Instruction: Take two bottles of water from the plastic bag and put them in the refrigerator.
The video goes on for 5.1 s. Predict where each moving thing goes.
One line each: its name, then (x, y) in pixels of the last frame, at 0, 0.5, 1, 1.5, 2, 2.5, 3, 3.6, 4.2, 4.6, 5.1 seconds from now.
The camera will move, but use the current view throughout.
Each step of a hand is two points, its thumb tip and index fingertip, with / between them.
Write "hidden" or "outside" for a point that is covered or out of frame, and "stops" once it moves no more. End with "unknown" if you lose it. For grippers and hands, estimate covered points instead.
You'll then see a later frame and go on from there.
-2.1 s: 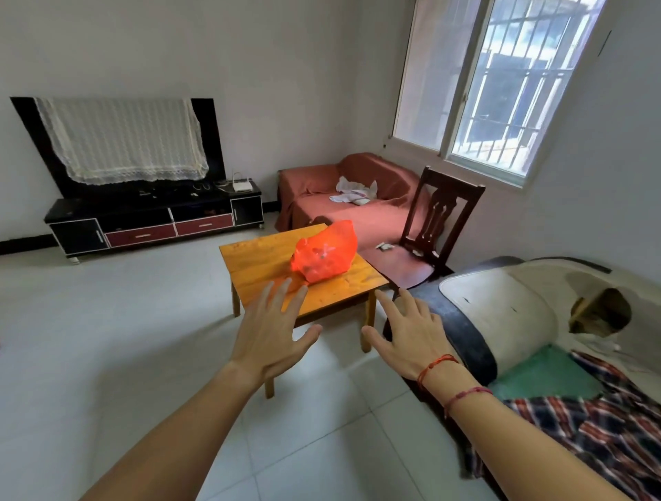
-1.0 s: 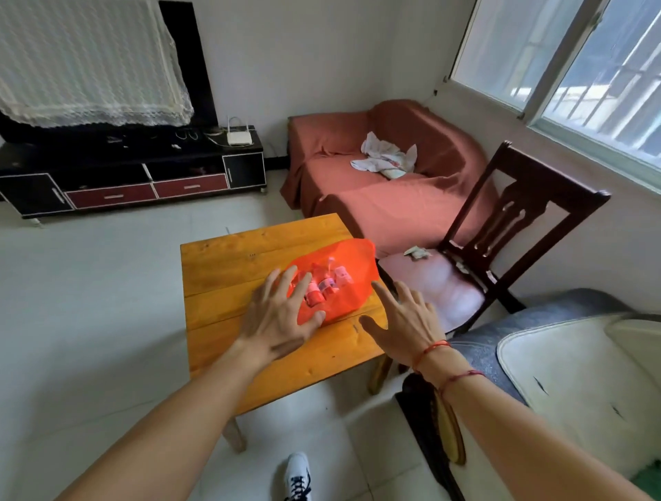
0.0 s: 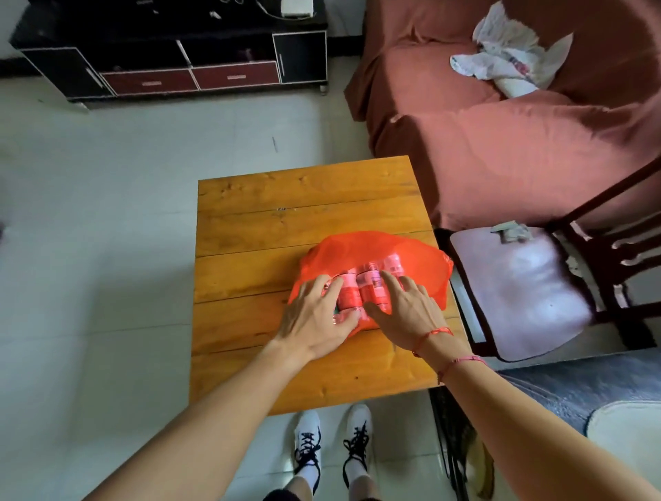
green-capped water bottle: hidden (332, 286) (333, 291) (333, 296) (334, 302) (352, 284) (376, 126) hidden hidden hidden hidden
red-capped water bottle: (349, 292) (349, 292) (342, 317) (342, 313) (363, 304) (395, 290) (472, 136) hidden hidden hidden hidden
left hand: (357, 310)/(341, 280) (343, 293)/(346, 292) (327, 296)/(324, 304) (328, 302)/(331, 308) (344, 290)/(335, 285) (364, 292)/(355, 281) (395, 172)/(388, 136) unknown
right hand: (366, 301)/(382, 267) (347, 300)/(357, 280) (339, 303)/(346, 312) (328, 295)/(341, 302) (348, 289)/(359, 298) (386, 288)/(396, 292) (447, 197)/(447, 171) unknown

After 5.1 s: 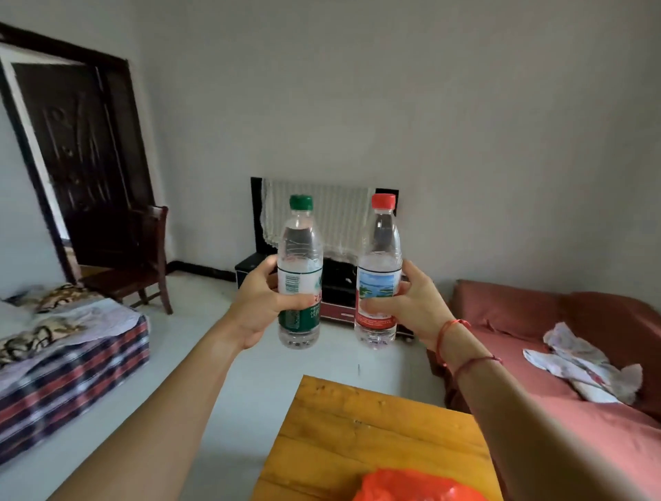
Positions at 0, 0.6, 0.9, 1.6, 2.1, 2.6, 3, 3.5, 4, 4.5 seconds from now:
green-capped water bottle: (299, 274) outside outside hidden hidden hidden hidden hidden hidden hidden
red-capped water bottle: (378, 273) (81, 303) outside hidden hidden hidden hidden hidden hidden hidden
left hand: (314, 302)/(304, 264) outside outside unknown
right hand: (363, 309)/(375, 273) (55, 353)/(81, 297) outside unknown

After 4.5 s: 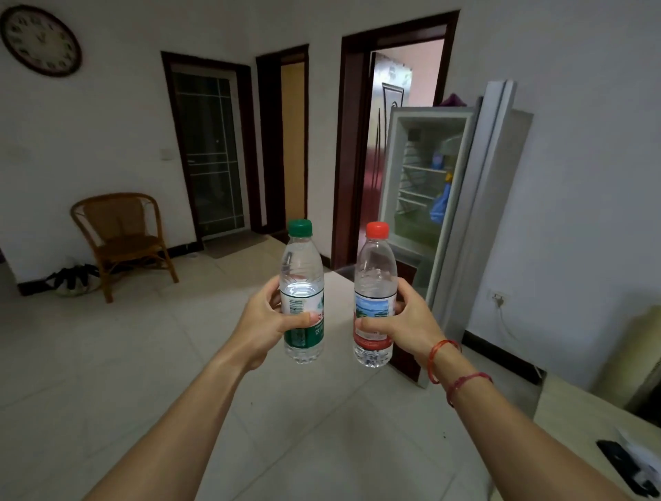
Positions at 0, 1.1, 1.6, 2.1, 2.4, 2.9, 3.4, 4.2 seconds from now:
green-capped water bottle: (302, 293) (309, 201) (346, 192) (394, 196) (414, 204) (424, 213) (431, 219) (434, 247)
red-capped water bottle: (375, 296) (344, 206) (372, 196) (412, 203) (424, 212) (425, 222) (429, 227) (430, 260)
left hand: (319, 317)/(306, 277) (313, 208)/(311, 196) (348, 201)/(349, 189) (392, 204)/(396, 194) (408, 211)/(417, 204) (414, 219)/(426, 215) (420, 226)/(434, 221) (421, 253)/(437, 248)
right hand: (356, 324)/(372, 287) (334, 215)/(343, 203) (364, 204)/(373, 193) (403, 208)/(413, 202) (413, 215)/(428, 211) (413, 222)/(432, 223) (418, 229)/(435, 227) (420, 258)/(434, 261)

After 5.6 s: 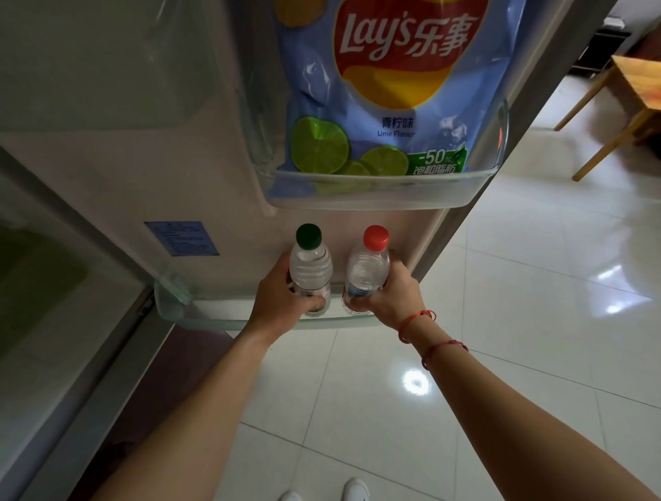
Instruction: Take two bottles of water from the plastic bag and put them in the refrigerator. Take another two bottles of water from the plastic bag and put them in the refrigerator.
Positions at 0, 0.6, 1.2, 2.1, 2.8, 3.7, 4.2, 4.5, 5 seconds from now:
left hand: (325, 303)/(312, 257) (325, 305)/(313, 259) (321, 294)/(284, 245) (365, 346)/(323, 269) (561, 401)/(532, 290) outside outside outside outside
right hand: (347, 300)/(373, 262) (349, 301)/(375, 265) (354, 303)/(396, 241) (445, 344)/(468, 259) outside outside outside outside outside

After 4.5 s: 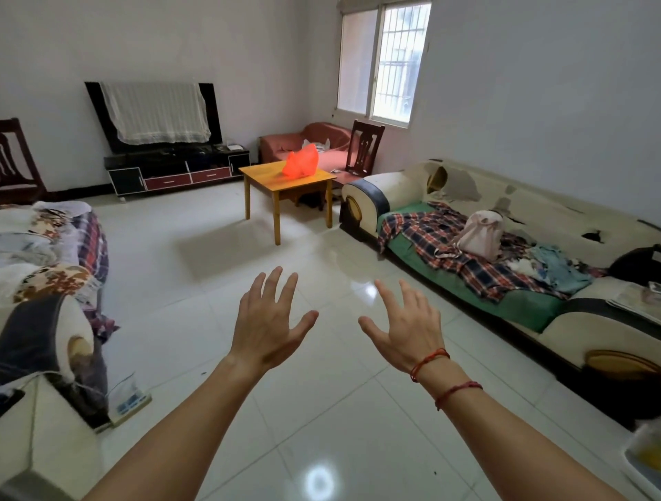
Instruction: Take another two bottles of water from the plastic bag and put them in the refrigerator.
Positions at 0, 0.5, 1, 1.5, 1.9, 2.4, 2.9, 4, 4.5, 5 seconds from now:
left hand: (312, 309)/(291, 275) (306, 231)/(293, 215) (320, 186)/(308, 177) (316, 169)/(307, 162) (312, 154)/(305, 149) (315, 143)/(309, 141) (312, 136)/(306, 135) (304, 137)/(298, 137) (306, 139)/(299, 143) (306, 150)/(301, 151)
right hand: (363, 314)/(379, 279) (340, 234)/(353, 215) (342, 190)/(350, 178) (336, 171)/(342, 161) (327, 157)/(332, 150) (327, 147)/(331, 142) (323, 140)/(325, 135) (310, 138)/(312, 134) (310, 143)/(310, 141) (306, 147)/(306, 146)

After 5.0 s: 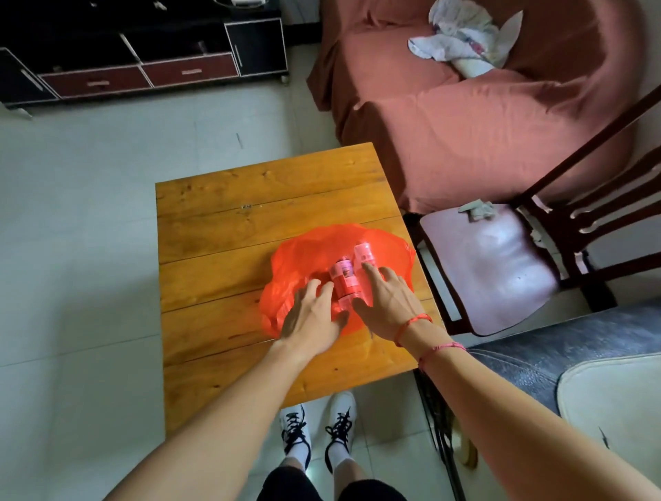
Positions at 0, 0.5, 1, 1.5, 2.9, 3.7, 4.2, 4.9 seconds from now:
red-capped water bottle: (346, 282) (346, 282) (354, 290) (349, 292) (300, 210) hidden hidden hidden
white-capped water bottle: (366, 260) (366, 260) (371, 283) (368, 287) (362, 229) outside outside outside
left hand: (347, 312)/(332, 288) (355, 282)/(341, 279) (359, 279)/(357, 283) (351, 277)/(356, 284) (323, 243)/(300, 210) unknown
right hand: (356, 297)/(364, 261) (360, 279)/(366, 268) (373, 275)/(376, 276) (370, 279)/(374, 280) (354, 228)/(353, 241) unknown

